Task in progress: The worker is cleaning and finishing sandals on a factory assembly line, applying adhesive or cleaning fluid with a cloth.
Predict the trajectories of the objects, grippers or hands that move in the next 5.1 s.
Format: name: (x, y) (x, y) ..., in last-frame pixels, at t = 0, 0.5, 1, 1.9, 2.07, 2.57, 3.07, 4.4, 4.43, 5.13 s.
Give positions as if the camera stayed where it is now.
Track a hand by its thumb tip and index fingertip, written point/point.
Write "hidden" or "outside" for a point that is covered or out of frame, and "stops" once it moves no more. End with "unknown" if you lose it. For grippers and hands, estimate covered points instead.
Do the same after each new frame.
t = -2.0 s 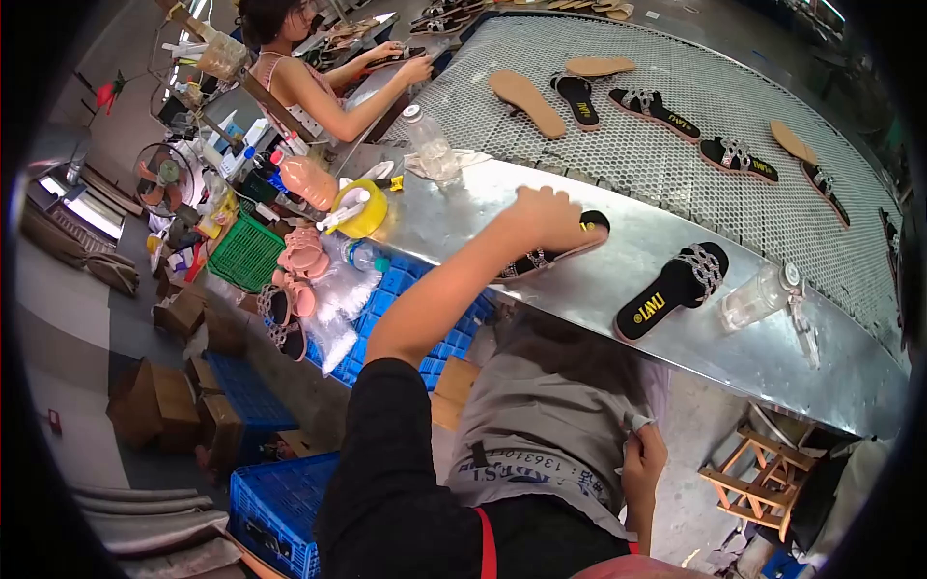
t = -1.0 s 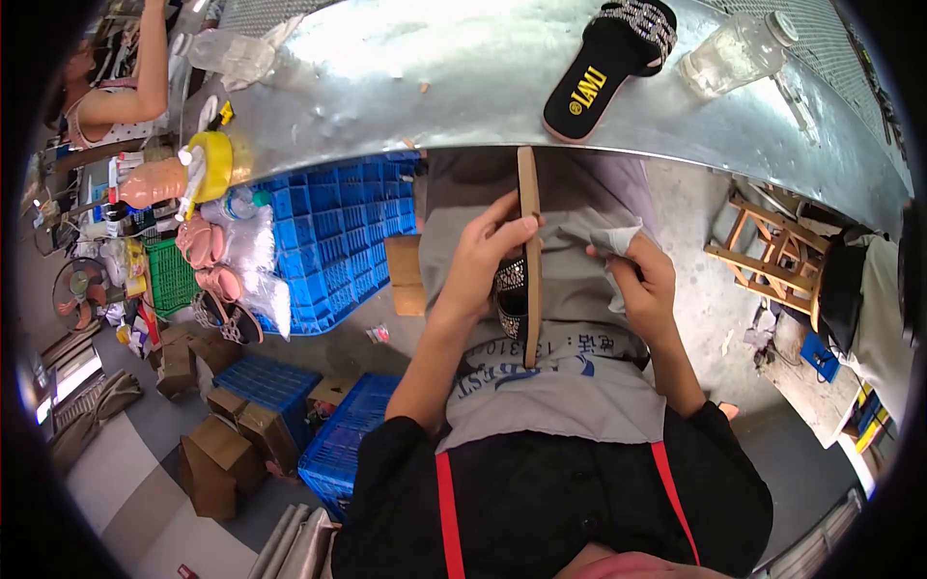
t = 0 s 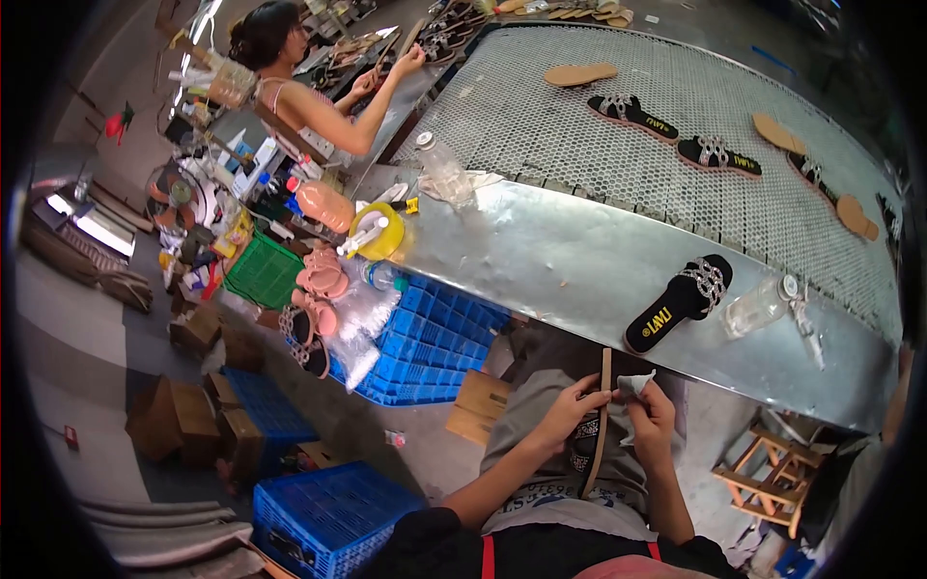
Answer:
light gray cleaning cloth: (633, 386) (633, 396) (635, 410) (644, 394) (646, 394) (648, 393) (657, 392) (652, 408) (653, 408) (635, 431)
left hand: (608, 392)/(613, 377) (607, 398)/(617, 380) (597, 420)/(606, 383) (577, 401)/(588, 385) (559, 358)/(574, 345) (540, 324)/(554, 304) (567, 350)/(579, 340) (592, 437)/(579, 456) (592, 438)/(579, 457) (581, 435)/(569, 440)
right hand: (632, 402)/(621, 385) (626, 409)/(622, 390) (629, 420)/(626, 401) (637, 402)/(635, 387) (642, 401)/(639, 384) (644, 396)/(641, 384) (653, 397)/(652, 380) (650, 411)/(647, 395) (650, 412)/(647, 395) (625, 441)/(622, 423)

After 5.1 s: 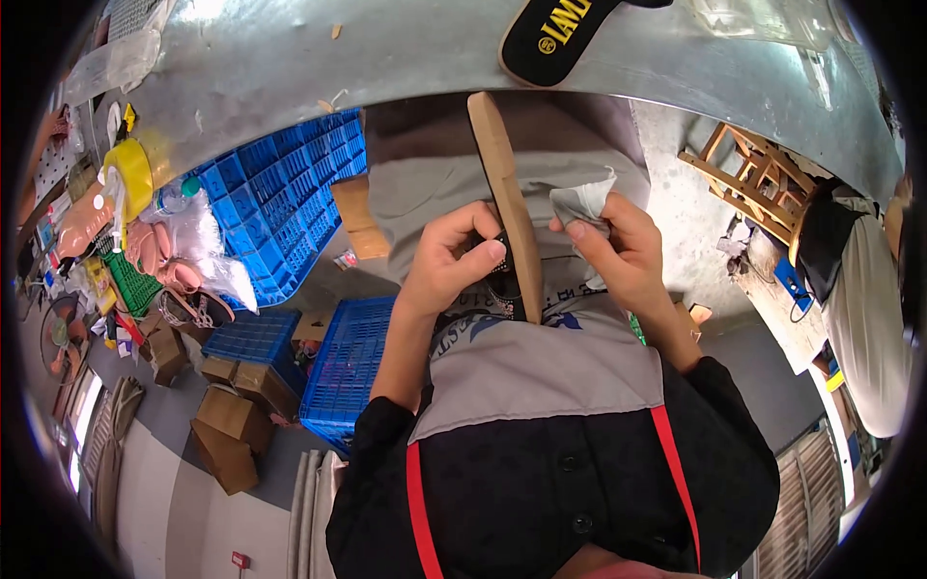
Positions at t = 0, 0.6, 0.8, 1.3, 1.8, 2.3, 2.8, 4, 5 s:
black rhinestone sandal with tan sole: (510, 210) (505, 209) (502, 208) (501, 210) (516, 219) (520, 220) (515, 211) (520, 216) (460, 241)
light gray cleaning cloth: (582, 207) (581, 183) (592, 171) (589, 166) (574, 173) (516, 130) (505, 104) (575, 188) (575, 206)
left hand: (501, 244)/(488, 252) (499, 243)/(484, 246) (473, 244)/(467, 238) (482, 207)/(495, 163) (537, 200)/(502, 162) (540, 204)/(508, 157) (496, 157)/(496, 127) (500, 168)/(527, 151) (457, 259)/(496, 209)
right hand: (573, 229)/(557, 198) (569, 207)/(555, 186) (582, 185)/(567, 152) (582, 182)/(568, 147) (565, 195)/(550, 167) (535, 180)/(517, 145) (539, 157)/(509, 127) (576, 207)/(547, 173) (572, 223)/(552, 196)

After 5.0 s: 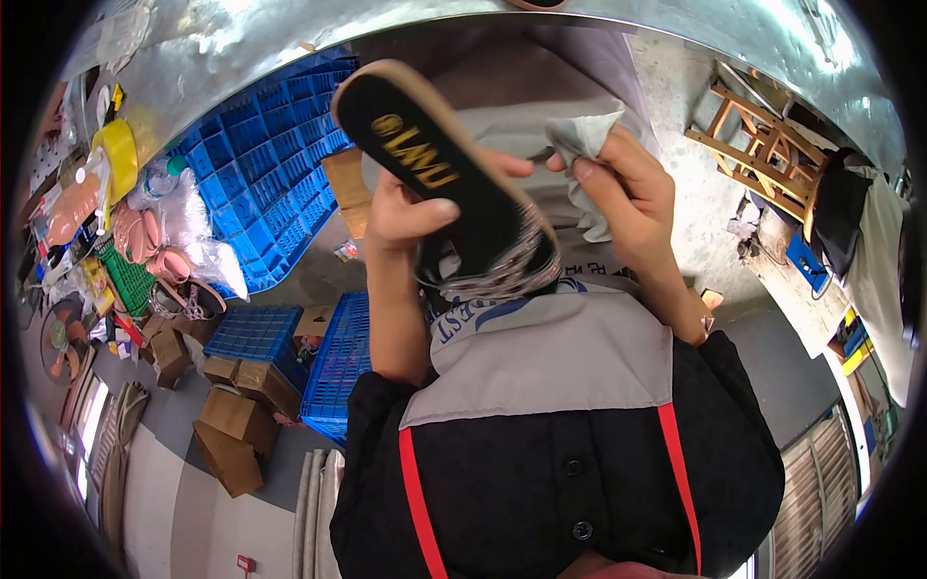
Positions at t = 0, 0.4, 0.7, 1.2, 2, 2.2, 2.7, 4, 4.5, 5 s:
black rhinestone sandal with tan sole: (452, 185) (495, 172) (495, 181) (513, 190) (497, 197) (498, 195) (505, 196) (501, 200) (522, 180) (575, 188)
light gray cleaning cloth: (582, 149) (611, 159) (614, 158) (617, 158) (566, 278) (559, 257) (557, 254) (623, 265) (644, 195) (634, 177)
left hand: (450, 210)/(493, 155) (458, 143)/(515, 124) (459, 124)/(486, 128) (516, 131)/(484, 131) (484, 127)/(448, 115) (486, 129)/(443, 112) (489, 131)/(447, 117) (479, 129)/(442, 110) (508, 114)/(471, 79) (584, 95)/(593, 70)
right hand: (580, 169)/(555, 138) (609, 168)/(590, 137) (617, 163)/(597, 130) (618, 163)/(599, 133) (579, 288)/(561, 280) (574, 279)/(556, 266) (590, 282)/(562, 258) (616, 288)/(588, 264) (641, 221)/(615, 173) (641, 162)/(609, 130)

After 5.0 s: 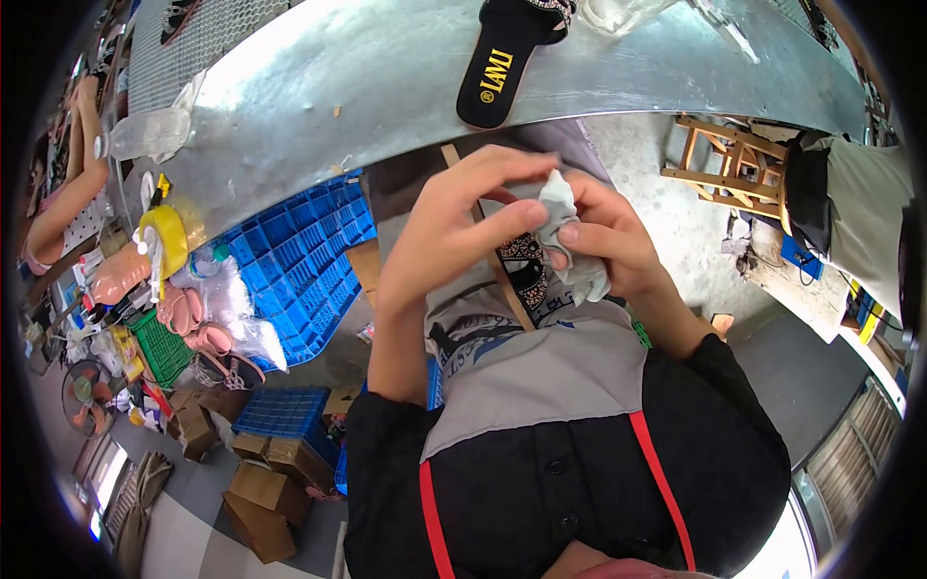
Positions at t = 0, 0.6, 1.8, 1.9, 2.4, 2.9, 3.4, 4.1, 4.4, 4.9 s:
light gray cleaning cloth: (566, 234) (512, 173) (529, 112) (531, 123) (534, 134) (538, 139) (549, 129) (537, 144) (547, 120) (542, 116)
left hand: (521, 188)/(528, 167) (502, 150)/(507, 129) (455, 67)/(422, 37) (443, 70)/(412, 39) (512, 35)/(475, 68) (522, 115)/(521, 103) (531, 64)/(521, 66) (514, 66)/(512, 68) (530, 79)/(529, 72) (520, 101)/(515, 98)
right hand: (569, 223)/(546, 206) (530, 215)/(515, 201) (581, 103)/(542, 75) (574, 93)/(543, 75) (564, 98)/(545, 102) (557, 112)/(552, 102) (600, 78)/(555, 83) (562, 109)/(536, 87) (561, 105)/(554, 79) (556, 112)/(548, 102)

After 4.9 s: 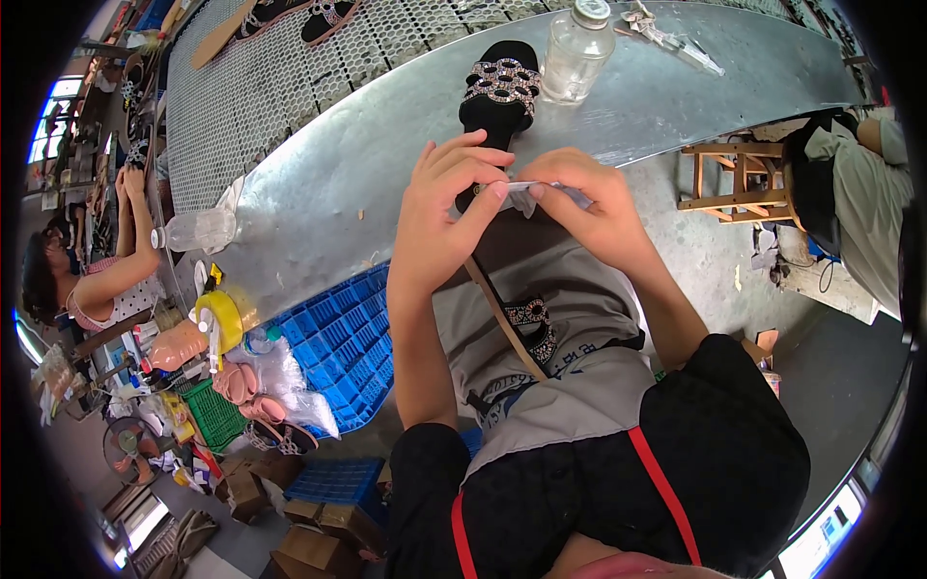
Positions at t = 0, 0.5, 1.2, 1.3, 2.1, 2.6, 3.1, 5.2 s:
light gray cleaning cloth: (524, 197) (515, 201) (530, 203) (544, 218) (545, 212) (549, 229) (555, 252) (659, 189)
clear plastic bottle with white cap: (578, 54) (578, 54) (578, 54) (578, 54) (578, 54) (578, 54) (578, 54) (607, 122)
left hand: (503, 188)/(500, 186) (499, 189)/(493, 154) (522, 186)/(508, 135) (524, 178)/(507, 128) (520, 168)/(516, 164) (517, 179)/(516, 174) (525, 226)/(524, 217) (645, 152)/(608, 79)
right hand: (536, 190)/(528, 183) (526, 193)/(536, 187) (554, 190)/(544, 185) (559, 180)/(547, 178) (557, 152)/(538, 160) (550, 185)/(526, 182) (568, 178)/(557, 182) (683, 143)/(659, 121)

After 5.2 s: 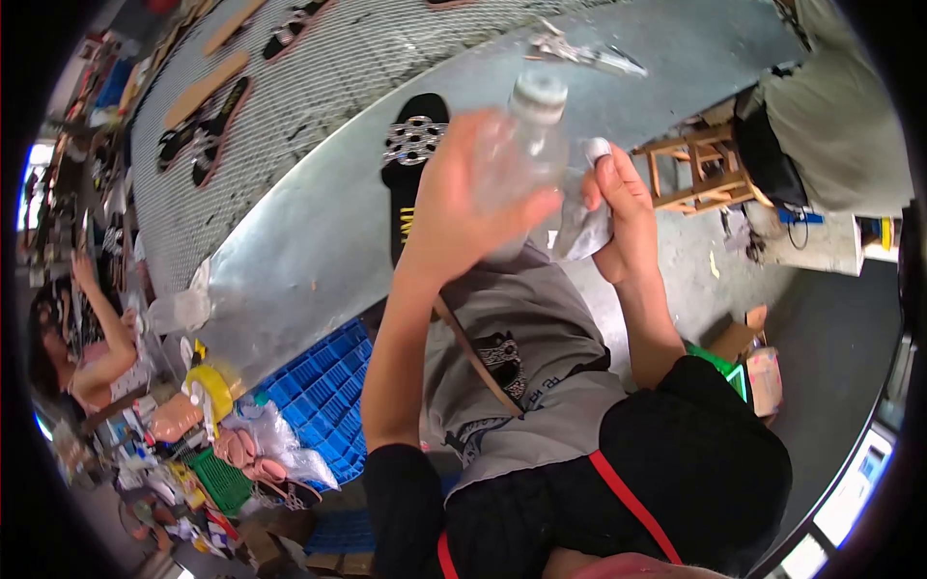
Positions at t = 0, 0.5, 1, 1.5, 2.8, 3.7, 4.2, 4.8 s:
light gray cleaning cloth: (587, 214) (579, 239) (572, 220) (619, 187) (544, 374) (552, 374) (546, 386) (557, 389)
clear plastic bottle with white cap: (519, 162) (530, 297) (525, 276) (530, 158) hidden hidden hidden hidden
left hand: (559, 185)/(514, 119) (552, 287)/(541, 256) (542, 233)/(555, 246) (562, 195)/(526, 125) (501, 341)/(478, 311) (494, 328)/(474, 306) stops
right hand: (603, 162)/(578, 146) (580, 227)/(556, 205) (571, 204)/(550, 187) (635, 157)/(627, 131) (570, 392)/(534, 391) (572, 396)/(537, 395) (577, 399)/(536, 399) (584, 401)/(546, 402)

